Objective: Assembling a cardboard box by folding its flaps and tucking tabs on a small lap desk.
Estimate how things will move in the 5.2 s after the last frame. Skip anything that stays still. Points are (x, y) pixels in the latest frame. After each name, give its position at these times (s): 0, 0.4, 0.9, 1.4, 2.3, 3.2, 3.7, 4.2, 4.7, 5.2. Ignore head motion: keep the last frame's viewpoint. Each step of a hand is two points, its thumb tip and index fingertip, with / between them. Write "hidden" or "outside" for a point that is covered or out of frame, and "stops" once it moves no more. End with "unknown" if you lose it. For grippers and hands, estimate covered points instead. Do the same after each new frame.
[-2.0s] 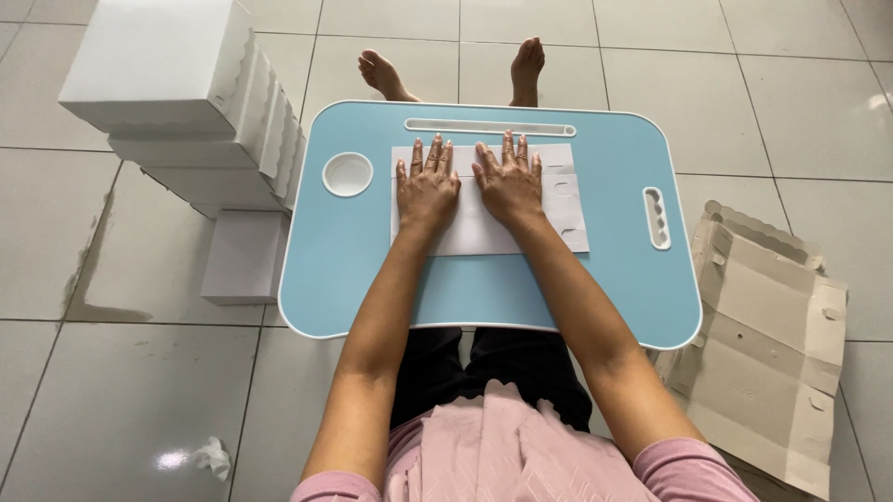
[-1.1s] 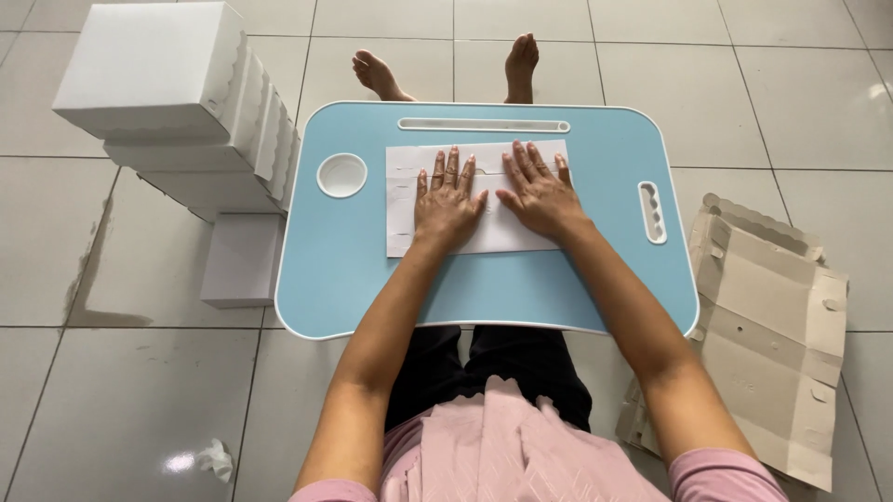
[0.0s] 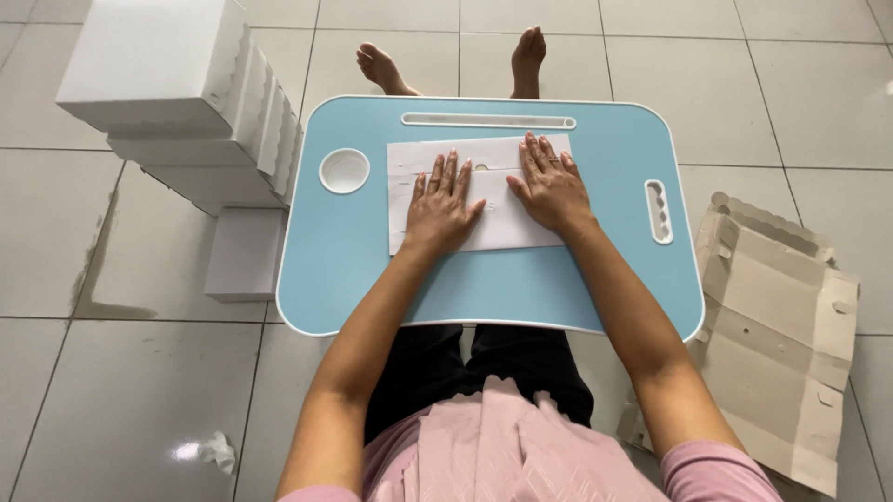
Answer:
left hand: (485, 199)/(469, 164) (439, 232)/(427, 195) (484, 190)/(471, 151) (442, 177)/(426, 148) (441, 178)/(425, 148) (457, 169)/(446, 140) (457, 168)/(446, 140) (456, 171)/(445, 140) (496, 237)/(502, 198) (470, 179)/(452, 145)
right hand: (507, 177)/(521, 146) (507, 178)/(521, 146) (508, 178)/(522, 145) (511, 176)/(524, 146) (525, 166)/(543, 138) (476, 180)/(483, 149) (509, 148)/(530, 122) (486, 176)/(494, 144) (494, 167)/(508, 135) (495, 169)/(502, 139)

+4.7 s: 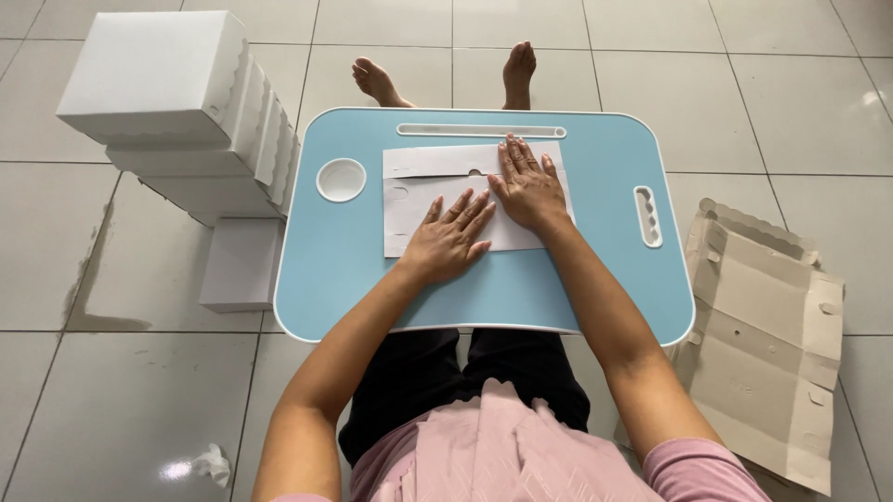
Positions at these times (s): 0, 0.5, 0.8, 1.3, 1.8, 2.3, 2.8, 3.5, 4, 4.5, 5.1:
white and brown cardboard box blank: (479, 198) (478, 198) (478, 197) (479, 197) (481, 196) (481, 195) (477, 193) (479, 192) (478, 193) (474, 194) (483, 221)
left hand: (491, 244)/(496, 207) (464, 188)/(447, 156) (464, 188)/(447, 155) (464, 187)/(447, 155) (473, 204)/(462, 167) (466, 185)/(454, 153) (432, 177)/(414, 149) (446, 175)/(433, 145) (436, 168)/(429, 141) (421, 164)/(412, 135) (441, 300)/(441, 299)
right hand: (488, 176)/(501, 146) (489, 179)/(495, 150) (468, 224)/(464, 190) (492, 190)/(500, 159) (509, 179)/(522, 150) (511, 179)/(523, 149) (494, 169)/(513, 144) (513, 163)/(526, 135) (512, 165)/(521, 149) (501, 161)/(523, 167) (545, 302)/(537, 300)

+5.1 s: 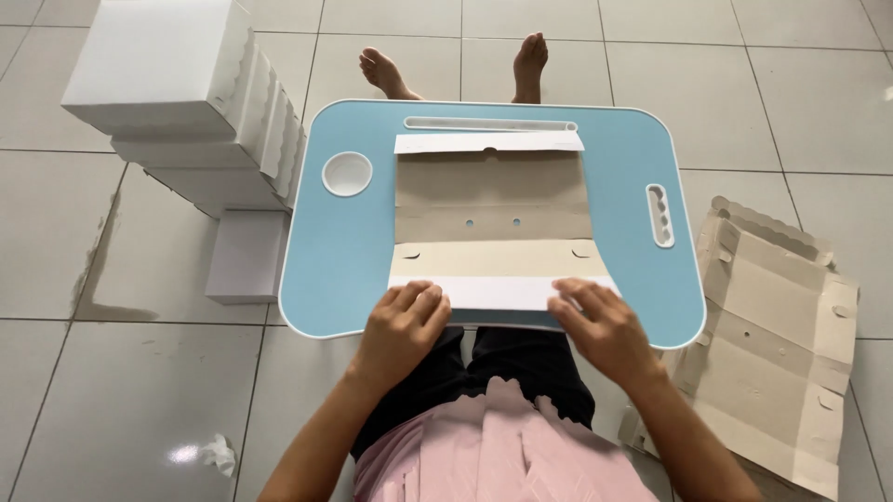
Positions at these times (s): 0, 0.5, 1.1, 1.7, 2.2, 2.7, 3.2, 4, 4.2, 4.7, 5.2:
white and brown cardboard box blank: (493, 223) (479, 200) (478, 201) (480, 213) (476, 210) (475, 203) (475, 206) (458, 209) (459, 208) (474, 207) (485, 214)
left hand: (449, 304)/(449, 304) (470, 287)/(476, 256) (403, 292)/(392, 246) (408, 301)/(413, 316) (452, 308)/(473, 302) (490, 346)/(517, 292) (483, 342)/(519, 292) (361, 217)/(357, 191) (371, 194)/(369, 177) (413, 192)/(425, 178) (502, 229)/(502, 199)
right hand: (556, 308)/(547, 305) (501, 291)/(503, 251) (560, 279)/(567, 241) (583, 295)/(570, 301) (536, 304)/(529, 301) (616, 237)/(606, 218) (572, 202)/(561, 177) (500, 212)/(512, 181) (500, 212)/(511, 182) (502, 213)/(513, 183) (530, 193)/(521, 175)

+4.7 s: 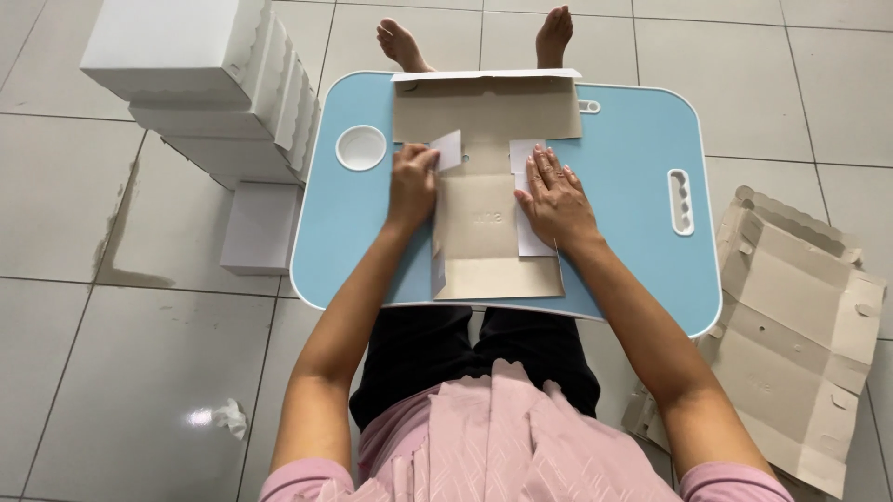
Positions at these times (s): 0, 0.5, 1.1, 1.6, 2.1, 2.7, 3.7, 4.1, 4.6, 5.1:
white and brown cardboard box blank: (488, 184) (500, 192) (497, 205) (490, 198) (493, 197) (499, 199) stops
left hand: (427, 167)/(440, 153) (516, 207)/(518, 177) (515, 230)/(520, 198) (518, 228)/(520, 189) (394, 104)/(390, 93) (461, 122)/(465, 116) (486, 124)/(466, 88) (430, 129)/(420, 100) (480, 173)/(462, 140) (484, 288)/(470, 237)
right hand: (516, 191)/(530, 161) (546, 171)/(539, 152) (584, 107)/(579, 78) (507, 121)/(531, 92) (509, 119)/(532, 92) (522, 114)/(534, 90) (525, 111)/(536, 87) (600, 113)/(580, 103) (506, 179)/(532, 145) (556, 300)/(567, 239)

